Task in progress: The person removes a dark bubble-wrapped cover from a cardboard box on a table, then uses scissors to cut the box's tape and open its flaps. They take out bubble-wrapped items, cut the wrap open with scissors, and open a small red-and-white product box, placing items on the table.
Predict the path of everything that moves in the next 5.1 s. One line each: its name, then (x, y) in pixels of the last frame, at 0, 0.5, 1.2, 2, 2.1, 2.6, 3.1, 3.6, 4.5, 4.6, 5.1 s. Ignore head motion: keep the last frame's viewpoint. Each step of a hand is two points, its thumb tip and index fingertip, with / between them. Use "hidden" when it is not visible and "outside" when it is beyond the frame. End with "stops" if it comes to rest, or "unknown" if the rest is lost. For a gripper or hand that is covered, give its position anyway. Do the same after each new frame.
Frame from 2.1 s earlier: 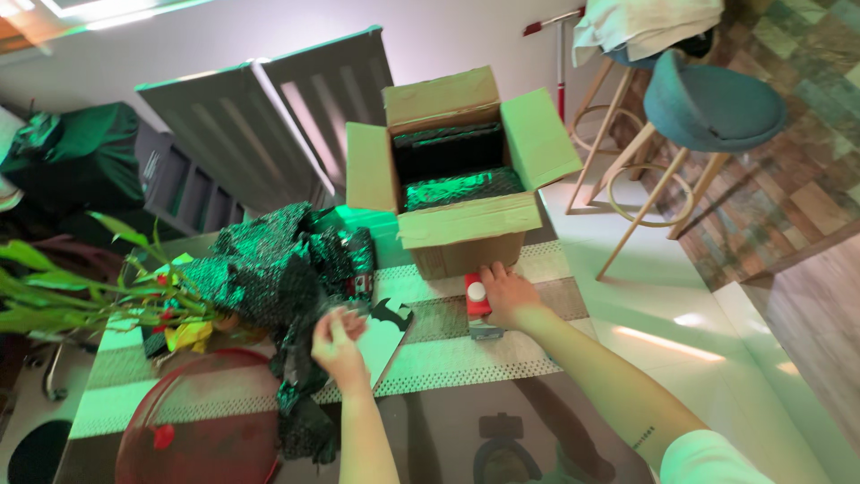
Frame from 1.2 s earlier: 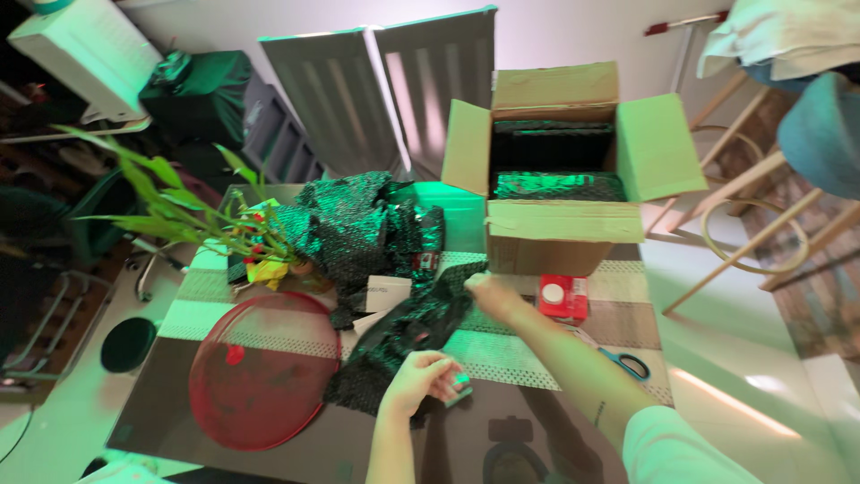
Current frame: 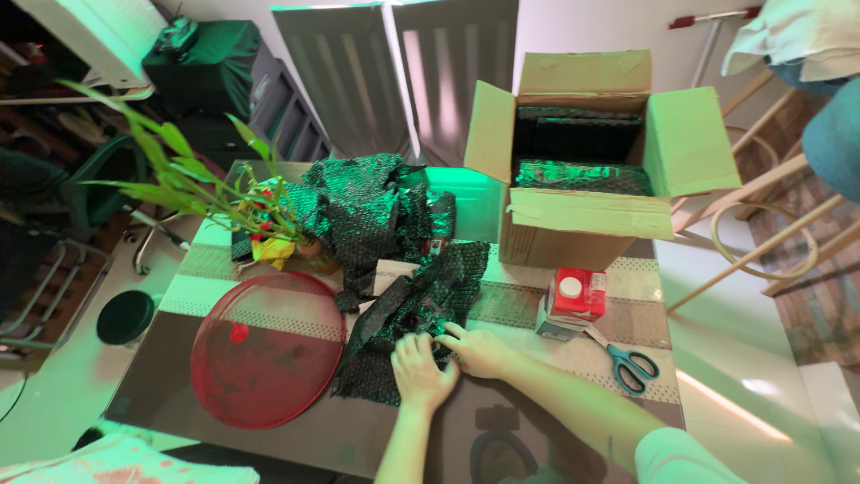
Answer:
red-and-white carton: (571, 301) (571, 301) (572, 301) (571, 283) (570, 282) (571, 296) (564, 301) stops
black bubble wrap sheet: (410, 323) (435, 307) (458, 296) stops
left hand: (442, 353)/(426, 340) (412, 357)/(406, 347) (562, 306)/(559, 292) (588, 296)/(581, 297) (588, 296)/(580, 287) (600, 320)/(566, 265) (572, 325)/(575, 267) (562, 319)/(583, 274) (546, 304)/(574, 270) (547, 301)/(577, 270) (546, 297)/(583, 276)
right hand: (461, 361)/(442, 340) (478, 307)/(469, 299) (604, 300)/(608, 269) (586, 305)/(591, 294) (587, 299)/(593, 296) (590, 293)/(595, 300) (600, 292)/(592, 297) (576, 306)/(577, 319) (566, 309)/(572, 318) (561, 308)/(569, 321) (577, 320)/(573, 325)

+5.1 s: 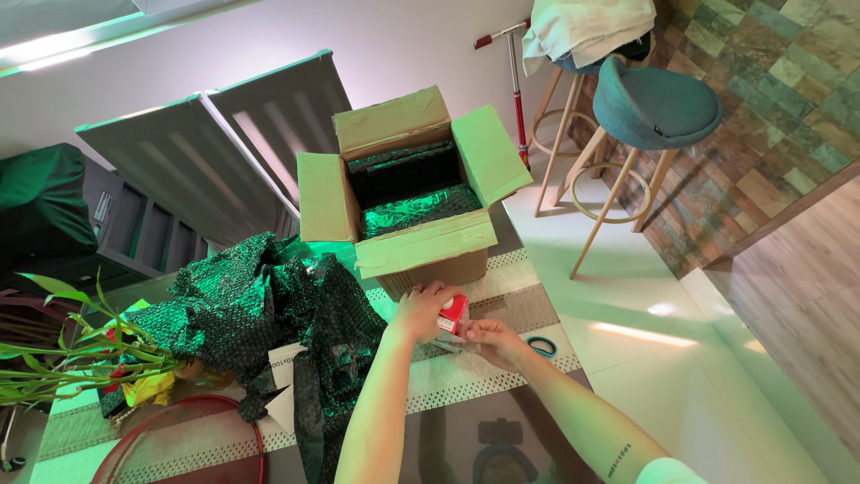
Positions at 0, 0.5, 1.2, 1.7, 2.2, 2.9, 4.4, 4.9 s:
red-and-white carton: (451, 319) (451, 317) (453, 318) (446, 295) (451, 293) (449, 292) (339, 347) (223, 458)
black bubble wrap sheet: (336, 366) (336, 366) (336, 366) (336, 366) (336, 366) (336, 366) (336, 366) (334, 403)
tape strip with torn red-and-white paper: hidden hidden (469, 328) (470, 325) (472, 329) (506, 356) (412, 305) (335, 371)
left hand: (436, 322)/(458, 290) (436, 320)/(459, 290) (438, 324)/(460, 293) (442, 302)/(436, 266) (468, 299)/(443, 256) (461, 285)/(430, 255) (336, 341)/(295, 318) (221, 447)/(167, 448)
right hand: (470, 331)/(469, 337) (462, 306)/(464, 317) (482, 331)/(484, 341) (506, 330)/(501, 338) (480, 331)/(486, 334) (533, 367)/(539, 368) (441, 313)/(430, 301) (347, 411)/(341, 396)

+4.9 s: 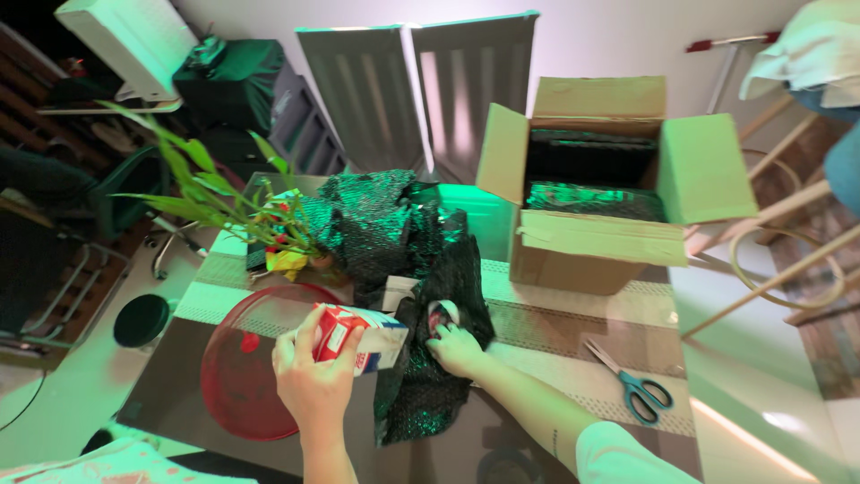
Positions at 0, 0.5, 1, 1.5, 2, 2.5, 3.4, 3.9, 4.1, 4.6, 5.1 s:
red-and-white carton: (357, 340) (327, 353) (356, 349) (372, 349) (357, 358) (405, 372) (477, 261) stops
black bubble wrap sheet: (435, 343) (425, 310) (325, 243) (313, 283) stops
tape strip with torn red-and-white paper: (442, 316) (424, 294) (321, 246) (316, 277) hidden hidden hidden hidden hidden hidden hidden
black wrapping with white shipping label: hidden hidden (411, 330) (425, 334) (374, 314) (372, 334) stops
black bubble-wrapped package: (593, 202) (593, 202) (593, 202) (593, 202) (593, 202) (593, 202) (593, 202) (572, 202) (567, 205) (565, 200) (595, 174)
left hand: (358, 331)/(323, 310) (330, 349)/(291, 330) (372, 348)/(339, 325) (383, 344)/(355, 323) (370, 353)/(338, 332) (419, 369)/(393, 339) (474, 269)/(475, 232) (514, 219)/(523, 200) (577, 240)/(573, 209) (565, 248)/(566, 218) (594, 217)/(556, 175)
right hand: (431, 356)/(429, 340) (428, 327)/(412, 320) (365, 283)/(322, 263) (454, 331)/(467, 282) (403, 320)/(409, 288) (431, 329)/(423, 299) (555, 316)/(537, 306) (608, 217)/(598, 194) (607, 236)/(589, 192) (609, 223)/(591, 178) (661, 190)/(626, 143)

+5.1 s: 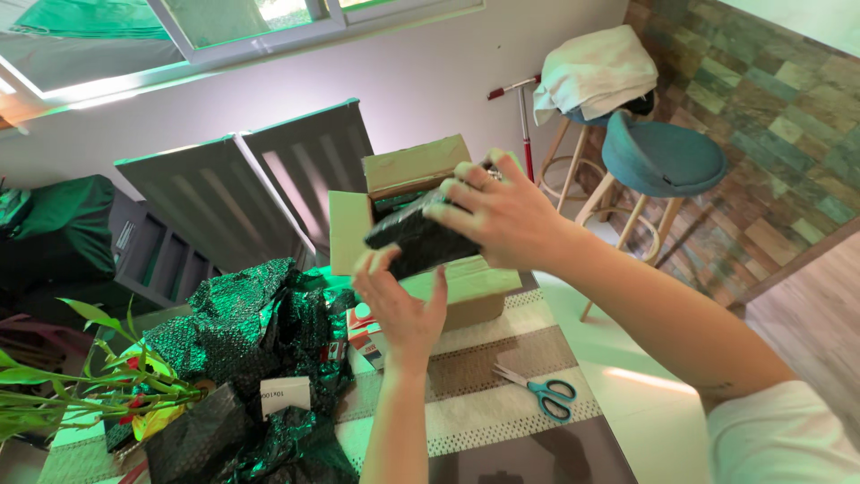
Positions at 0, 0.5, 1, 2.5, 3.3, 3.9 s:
black bubble-wrapped package: (425, 234) (462, 359) (452, 360) (463, 352) (474, 344) (475, 342)
teal-handled scissors: (539, 390) (539, 390) (539, 390) (533, 368) (517, 393) (509, 392)
left hand: (440, 267)/(393, 247) (484, 370)/(441, 330) (471, 378)/(426, 348) (466, 371)/(441, 322) (465, 348)/(457, 345) (467, 346)/(461, 347)
right hand: (477, 231)/(433, 207) (497, 359)/(444, 316) (478, 365)/(446, 323) (539, 382)/(528, 368) (523, 393)/(514, 395) (510, 398)/(507, 395)

